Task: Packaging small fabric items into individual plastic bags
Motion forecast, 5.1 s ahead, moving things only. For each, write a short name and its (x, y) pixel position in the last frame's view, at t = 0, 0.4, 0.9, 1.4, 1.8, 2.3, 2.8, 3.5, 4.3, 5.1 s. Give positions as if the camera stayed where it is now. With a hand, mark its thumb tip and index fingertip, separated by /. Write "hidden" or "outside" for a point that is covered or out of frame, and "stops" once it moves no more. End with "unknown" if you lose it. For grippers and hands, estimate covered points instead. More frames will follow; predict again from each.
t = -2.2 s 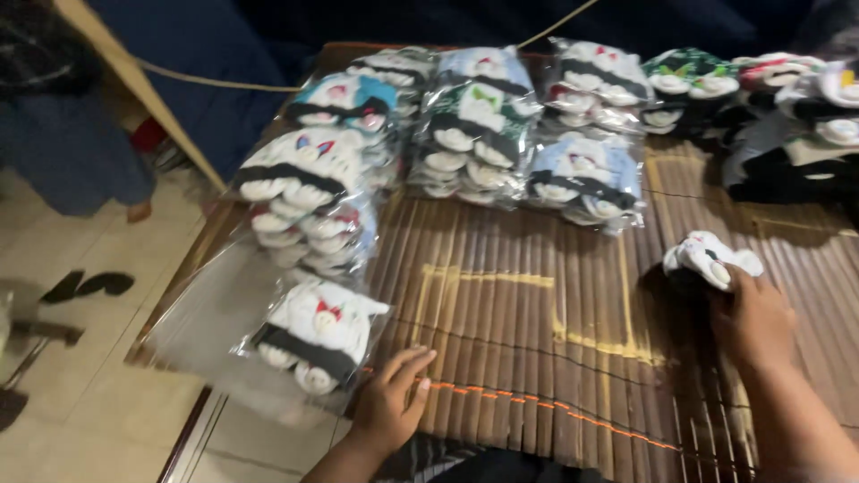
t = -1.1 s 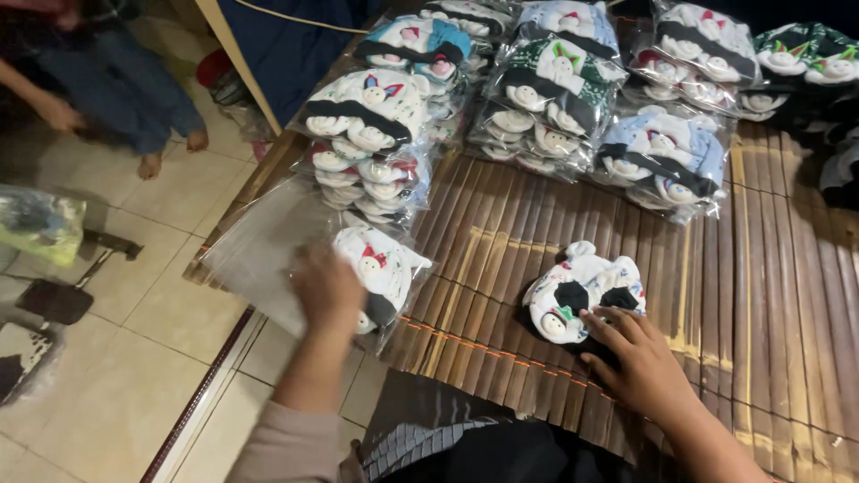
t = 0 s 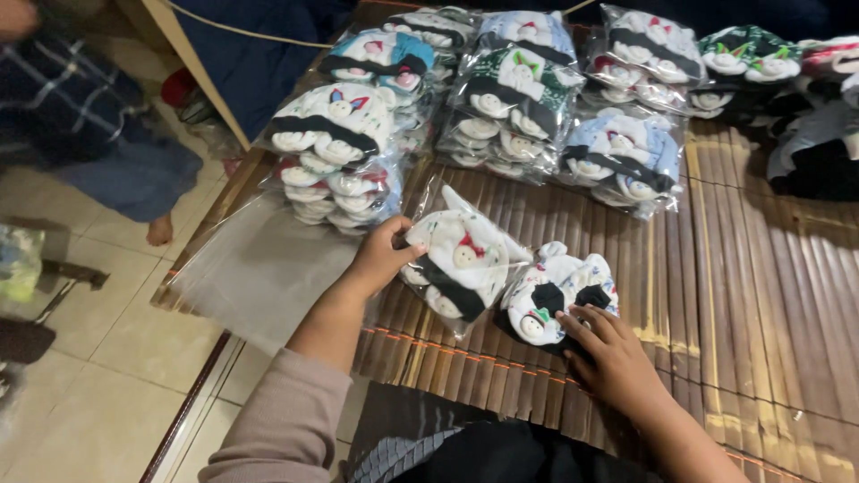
bagged white baby hat set with red bow: (460, 262) (457, 219) (460, 226) stops
white baby hat and booties set with green decoration: (561, 298) (563, 297) (563, 297) (569, 305) (573, 310) (590, 301) (590, 301) (585, 303) (588, 302) (577, 304)
left hand: (420, 252)/(418, 235) (427, 216)/(405, 191) (511, 265)/(514, 247) (548, 361)/(566, 309) (551, 336)/(570, 313) (569, 297)/(584, 283) (575, 309)/(594, 301) (548, 339)/(563, 306) (567, 309)/(572, 300) (532, 330)/(552, 314)
right hand: (569, 353)/(560, 313) (569, 355)/(561, 313) (557, 357)/(555, 306) (596, 364)/(581, 322) (606, 364)/(607, 336) (634, 348)/(645, 335) (597, 354)/(589, 335) (592, 345)/(593, 314) (561, 351)/(562, 324) (580, 365)/(571, 340)

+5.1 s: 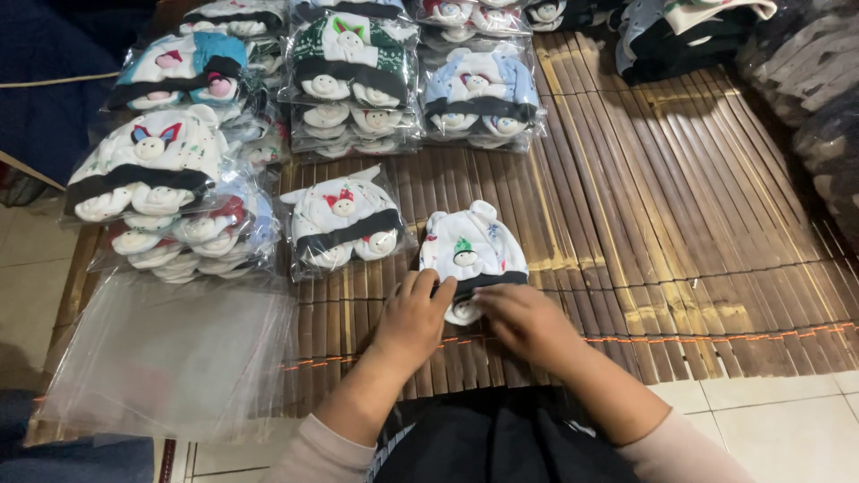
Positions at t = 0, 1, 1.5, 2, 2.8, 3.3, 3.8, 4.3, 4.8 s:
white baby hat and booties set with green decoration: (472, 259) (474, 265) (493, 261) (488, 253) (484, 257) (488, 267) (492, 254) (474, 249) (488, 257)
left hand: (442, 300)/(453, 279) (446, 310)/(424, 292) (452, 299)/(448, 272) (479, 253)/(481, 208) (479, 258)/(452, 213) (473, 273)/(426, 257) (492, 263)/(474, 238) (450, 283)/(434, 254) (241, 359)/(203, 330)
right hand: (493, 318)/(476, 298) (524, 290)/(518, 266) (540, 299)/(528, 276) (489, 245)/(486, 213) (492, 244)/(510, 211) (500, 272)/(536, 261) (500, 266)/(514, 239) (479, 288)/(472, 257) (499, 279)/(497, 255)

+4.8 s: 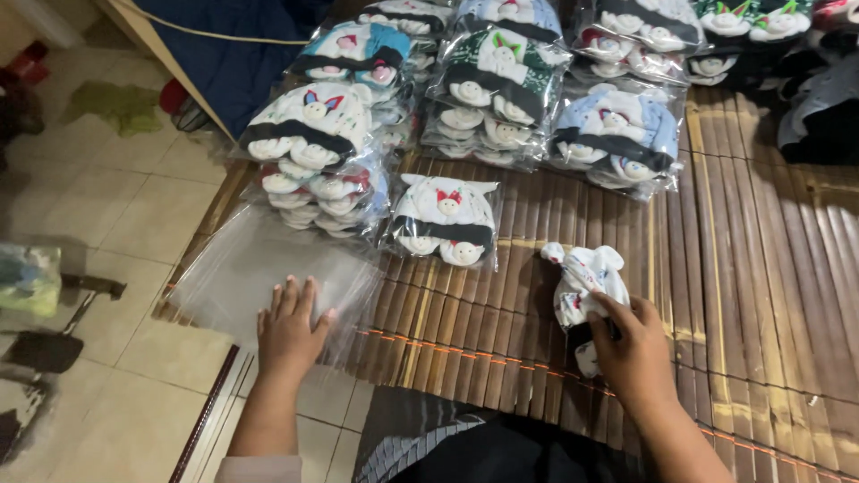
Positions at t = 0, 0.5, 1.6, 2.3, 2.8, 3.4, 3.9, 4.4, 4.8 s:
white baby hat and booties set with green decoration: (588, 298) (614, 318) (747, 357) (751, 362) (745, 357) (721, 333) (745, 338) (645, 362) (660, 352)
clear plastic bag: (275, 282) (308, 298) (585, 273) (597, 260) (598, 259) (608, 259) (600, 259) (597, 260) (605, 265)
left hand: (332, 315)/(309, 280) (303, 289)/(308, 299) (586, 356)/(595, 307) (590, 316)/(594, 309) (580, 306)/(597, 286) (598, 298)/(623, 291) (576, 303)/(588, 291) (582, 302)/(587, 292) (612, 319)/(617, 311)
right hand: (593, 323)/(598, 298) (629, 329)/(630, 307) (766, 375)/(772, 353) (758, 374)/(772, 349) (742, 377)/(757, 344) (675, 366)/(693, 336) (740, 393)/(746, 347) (677, 416)/(660, 375) (678, 405)/(679, 361)

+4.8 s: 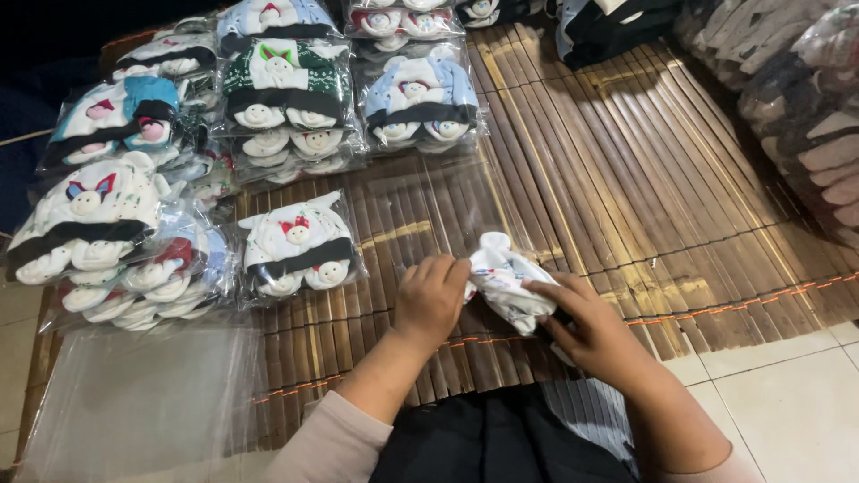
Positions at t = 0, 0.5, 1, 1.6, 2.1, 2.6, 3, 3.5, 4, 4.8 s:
white baby hat and booties set with green decoration: (511, 287) (499, 263) (508, 260) (500, 256) (481, 254) (479, 253) (474, 257) (458, 262) (474, 267) (481, 265)
clear plastic bag: (440, 231) (449, 232) (467, 232) (478, 238) (464, 236) (454, 233) (456, 242) (444, 248) (454, 253) (470, 247)
left hand: (467, 275)/(467, 267) (491, 277)/(499, 271) (509, 293)/(508, 280) (530, 311)/(527, 301) (517, 301)/(515, 288) (525, 311)/(529, 295) (508, 308)/(513, 285) (489, 299)/(493, 270) (495, 321)/(502, 288) (463, 299)/(441, 275)
right hand: (543, 324)/(527, 287) (516, 320)/(519, 284) (528, 328)/(543, 302) (519, 314)/(535, 281) (508, 305)/(510, 277) (521, 295)/(516, 278) (492, 305)/(498, 289) (485, 305)/(473, 279) (481, 358)/(494, 318) (502, 336)/(497, 316)

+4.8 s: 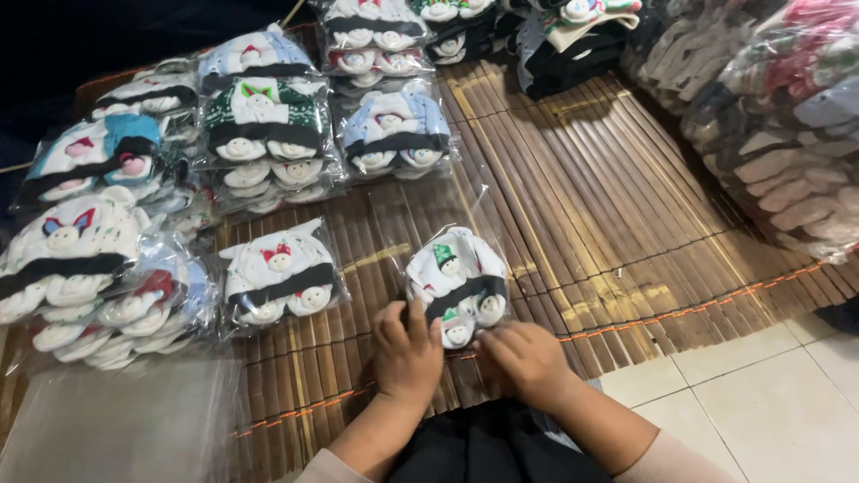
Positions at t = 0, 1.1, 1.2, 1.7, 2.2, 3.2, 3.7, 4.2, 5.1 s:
white baby hat and booties set with green decoration: (456, 284) (466, 268) (473, 262) (470, 209) (456, 172) (449, 258) (443, 254) (446, 256) (454, 250)
clear plastic bag: (446, 268) (465, 257) (471, 259) (471, 196) (459, 175) (458, 272) (459, 272) (456, 276) (463, 270)
left hand: (441, 319)/(418, 296) (436, 299)/(421, 274) (434, 285)/(418, 262) (410, 174)/(413, 159) (399, 182)/(403, 171) (445, 346)/(441, 348) (459, 353)/(455, 344) (432, 287)/(416, 269) (462, 254)/(454, 214)
right hand: (480, 352)/(474, 332) (509, 281)/(517, 262) (514, 267)/(521, 252) (546, 168)/(544, 177) (542, 165)/(528, 140) (460, 359)/(446, 322) (415, 289)/(412, 249) (422, 308)/(414, 269) (443, 309)/(441, 271)

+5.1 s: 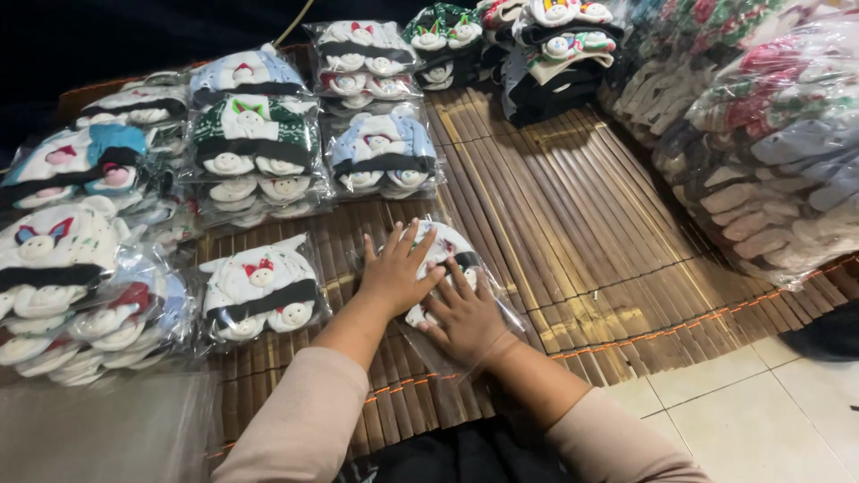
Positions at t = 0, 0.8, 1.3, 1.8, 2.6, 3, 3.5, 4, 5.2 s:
white baby hat and booties set with green decoration: (432, 268) (423, 265) (428, 266) (429, 282) (433, 288) (434, 289) (435, 290) (431, 280) (443, 296)
clear plastic bag: (440, 288) (431, 294) (436, 293) (435, 313) (438, 318) (439, 318) (440, 318) (434, 294) (443, 299)
left hand: (440, 273)/(433, 232) (466, 297)/(456, 255) (456, 300)/(458, 255) (384, 322)/(372, 308) (385, 342)/(376, 337) (395, 352)/(382, 336) (391, 344)/(377, 329) (380, 326)/(348, 292) (389, 356)/(376, 323)
right hand: (419, 328)/(419, 289) (452, 275)/(446, 236) (452, 288)/(451, 244) (490, 300)/(497, 293) (506, 322)/(508, 317) (506, 330)/(505, 324) (502, 329)/(502, 325) (504, 310)/(503, 305) (513, 322)/(517, 325)

